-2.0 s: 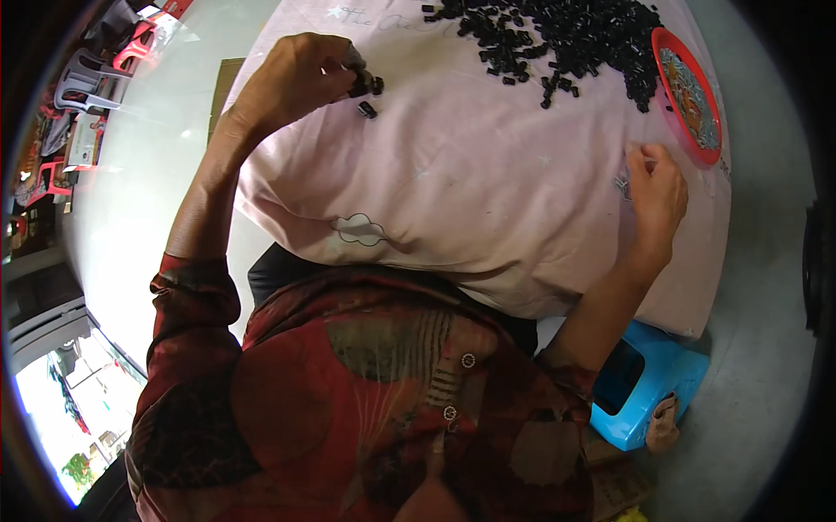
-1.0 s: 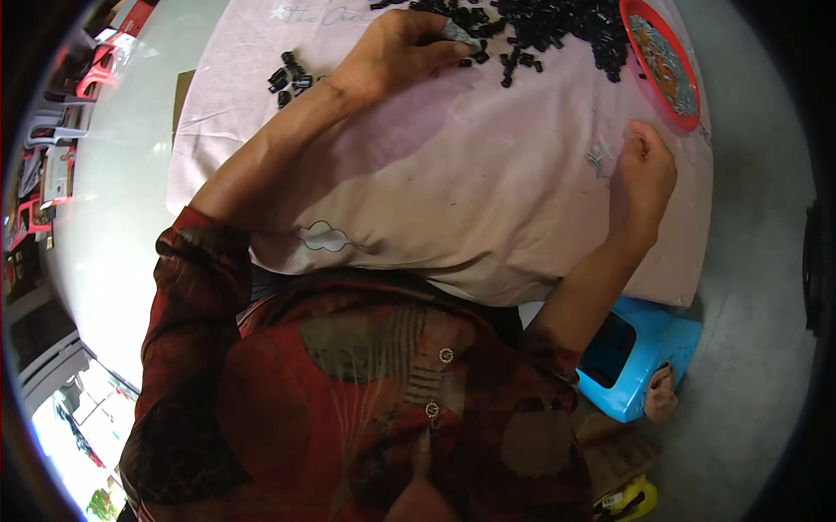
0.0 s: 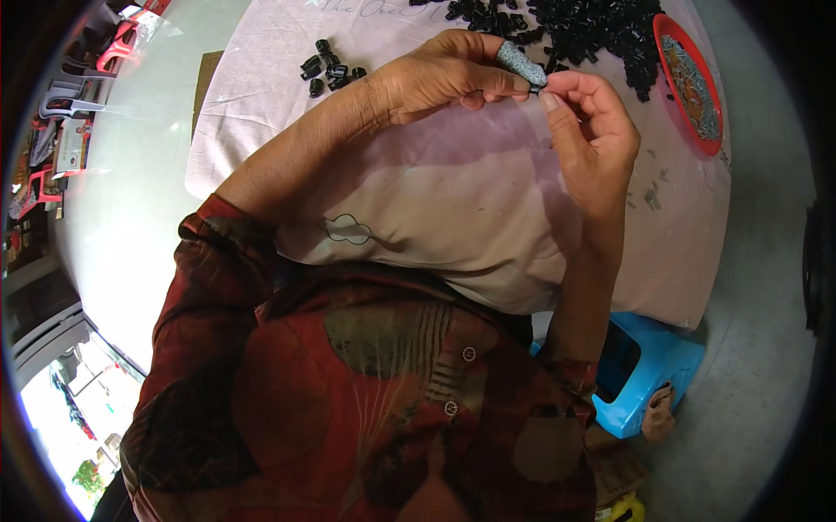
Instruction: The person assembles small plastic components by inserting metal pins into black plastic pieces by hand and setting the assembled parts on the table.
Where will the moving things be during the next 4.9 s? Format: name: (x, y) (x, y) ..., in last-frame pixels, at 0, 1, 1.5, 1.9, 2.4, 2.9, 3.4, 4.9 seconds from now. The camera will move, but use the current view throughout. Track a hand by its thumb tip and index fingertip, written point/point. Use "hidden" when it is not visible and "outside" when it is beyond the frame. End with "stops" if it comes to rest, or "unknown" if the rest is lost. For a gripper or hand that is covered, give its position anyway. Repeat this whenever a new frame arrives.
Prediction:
small black plastic piece: (534, 89) (530, 105) (553, 98) (565, 97) (557, 84) (565, 77) (545, 85) (485, 134)
small black plastic piece: hidden hidden hidden hidden (520, 56) (534, 72) (536, 81) (487, 130)
small metal pin: (542, 90) (534, 106) hidden hidden hidden hidden hidden hidden
left hand: (525, 88)/(530, 83) (520, 107)/(525, 97) (482, 39)/(480, 26) (486, 31)/(481, 29) (507, 44)/(520, 55) (522, 65)/(531, 66) (532, 77)/(531, 75) (495, 129)/(471, 143)
right hand: (553, 95)/(551, 78) (534, 110)/(542, 98) (566, 110)/(555, 85) (566, 107)/(564, 94) (561, 92)/(565, 75) (575, 90)/(576, 73) (554, 95)/(555, 78) (479, 139)/(491, 136)

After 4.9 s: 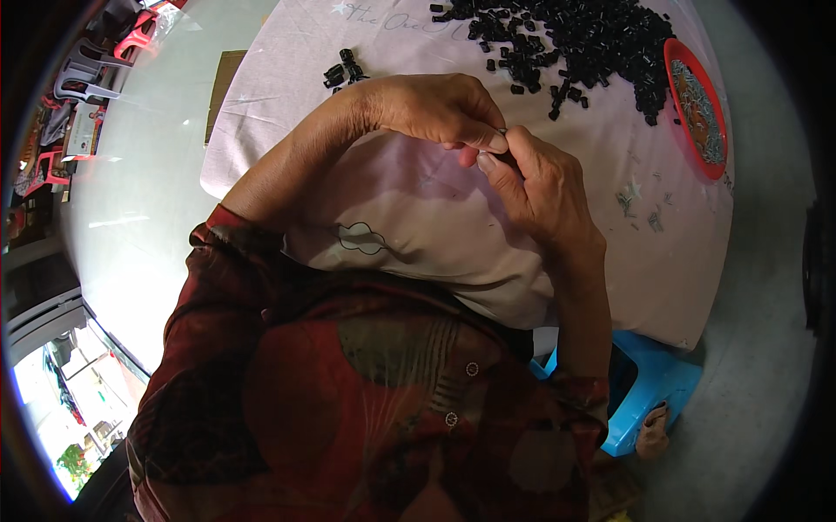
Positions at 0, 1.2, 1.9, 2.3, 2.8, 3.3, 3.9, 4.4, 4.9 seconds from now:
small black plastic piece: (498, 153) hidden hidden (393, 88) (393, 88) hidden hidden hidden hidden
small black plastic piece: (500, 149) hidden hidden (393, 88) (393, 88) hidden hidden hidden hidden
small black plastic piece: hidden hidden (540, 120) (533, 123) (532, 129) (574, 124) (568, 122) (555, 117) (576, 111)
left hand: (508, 148)/(484, 160) (493, 70)/(485, 58) (535, 118)/(536, 114) (527, 120)/(533, 116) (529, 128)/(524, 119) (519, 102)/(525, 92) (518, 53)/(518, 47) (518, 65)/(519, 53) (533, 75)/(541, 77)
right hand: (492, 157)/(504, 155) (641, 154)/(646, 151) (556, 130)/(554, 119) (547, 134)/(546, 123) (535, 137)/(535, 128) (580, 134)/(579, 122) (567, 131)/(564, 116) (566, 128)/(562, 112) (576, 119)/(575, 108)

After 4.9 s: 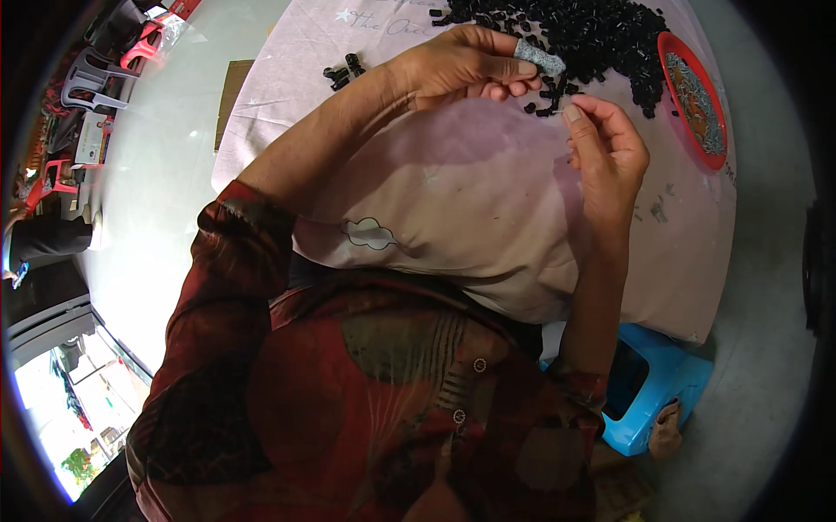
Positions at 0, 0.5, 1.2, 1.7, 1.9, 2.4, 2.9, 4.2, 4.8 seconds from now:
small black plastic piece: (571, 103) (569, 105) (556, 108) (541, 109) (546, 104) (528, 132) hidden (367, 128) (367, 128)
small black plastic piece: (539, 72) (536, 97) (540, 106) (531, 106) (541, 100) (526, 129) hidden (367, 128) (367, 128)
left hand: (528, 71)/(536, 74) (527, 96)/(534, 91) (531, 105)/(532, 100) (530, 100)/(531, 96) (533, 98)/(532, 99) (527, 125)/(520, 134) (498, 151)/(475, 163) (481, 84)/(464, 66) (506, 69)/(508, 54)
right hand: (571, 111)/(570, 101) (578, 110)/(580, 99) (562, 111)/(563, 102) (542, 117)/(544, 103) (546, 121)/(553, 103) (521, 140)/(527, 114) (475, 161)/(501, 156) (624, 141)/(628, 140) (620, 129)/(624, 130)

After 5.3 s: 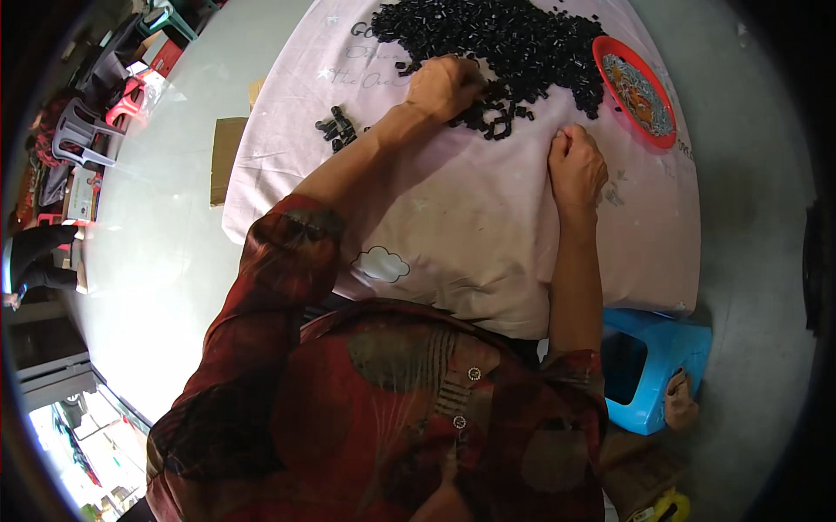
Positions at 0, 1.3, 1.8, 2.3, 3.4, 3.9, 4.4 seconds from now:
small black plastic piece: hidden hidden hidden hidden hidden (478, 111) (498, 125)
left hand: (480, 89)/(477, 78) (485, 288)/(511, 251) outside/(553, 516) outside (475, 104)/(477, 97) (473, 109)/(478, 106) (488, 124)/(495, 117)
right hand: (564, 133)/(570, 133) (610, 232)/(641, 222) (581, 178)/(580, 168) (611, 169)/(613, 159) (599, 171)/(597, 160) (592, 170)/(591, 161) (524, 116)/(528, 101)

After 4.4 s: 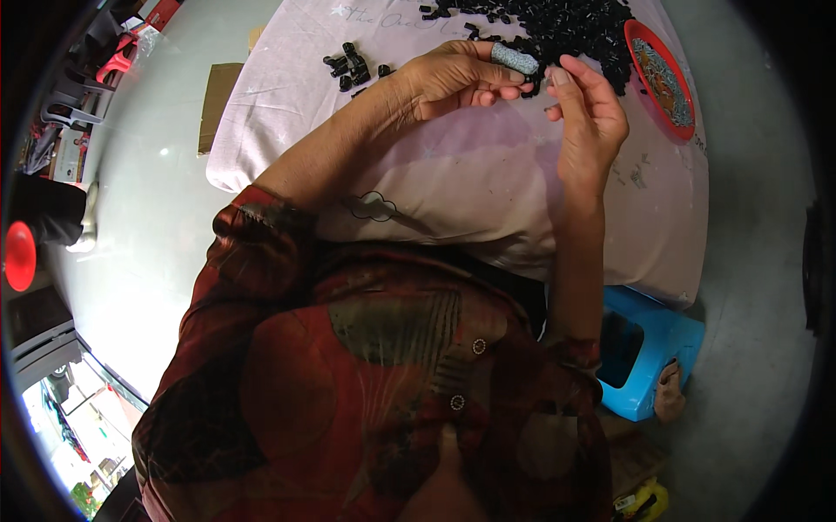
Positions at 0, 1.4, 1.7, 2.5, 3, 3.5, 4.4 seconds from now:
small black plastic piece: (529, 78) (525, 87) (522, 86) (523, 89) (526, 85) (536, 94) (533, 99)
small metal pin: hidden hidden hidden hidden hidden (563, 112) (542, 106)
left hand: (519, 75)/(526, 70) (516, 83)/(520, 81) (512, 83)/(517, 81) (513, 85)/(516, 84) (517, 81)/(521, 81) (524, 92)/(535, 86) (525, 99)/(526, 93)
right hand: (560, 73)/(564, 59) (613, 134)/(613, 130) (628, 144)/(626, 135) (625, 142)/(628, 144) (631, 143)/(627, 135) (573, 117)/(571, 102) (549, 108)/(555, 98)

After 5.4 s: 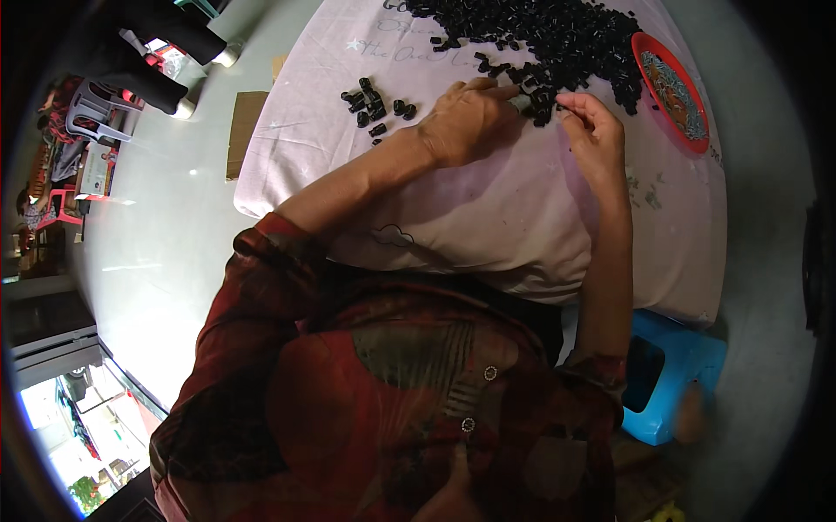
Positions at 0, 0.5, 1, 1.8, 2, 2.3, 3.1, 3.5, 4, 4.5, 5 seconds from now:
small black plastic piece: (560, 107) (574, 117) (579, 112) (561, 104) (554, 106) (554, 108) (550, 116) (540, 121) (530, 124) (534, 130) (500, 159)
small black plastic piece: hidden hidden hidden (538, 95) (534, 107) (530, 93) (533, 111) (533, 118) (527, 122) (532, 128) (498, 156)
left hand: (511, 121)/(513, 108) (521, 79)/(514, 76) (526, 76)/(525, 68) (532, 99)/(534, 96) (525, 111)/(533, 102) (520, 96)/(530, 93) (524, 109)/(528, 108) (525, 116)/(530, 110) (524, 119)/(526, 112) (532, 122)/(523, 136) (498, 152)/(482, 162)
right hand: (567, 112)/(560, 98) (573, 122)/(572, 110) (581, 118)/(580, 103) (568, 113)/(566, 103) (561, 113)/(561, 102) (560, 117)/(561, 107) (558, 120)/(557, 109) (547, 125)/(548, 113) (533, 133)/(534, 119) (528, 138)/(532, 112) (488, 158)/(510, 155)

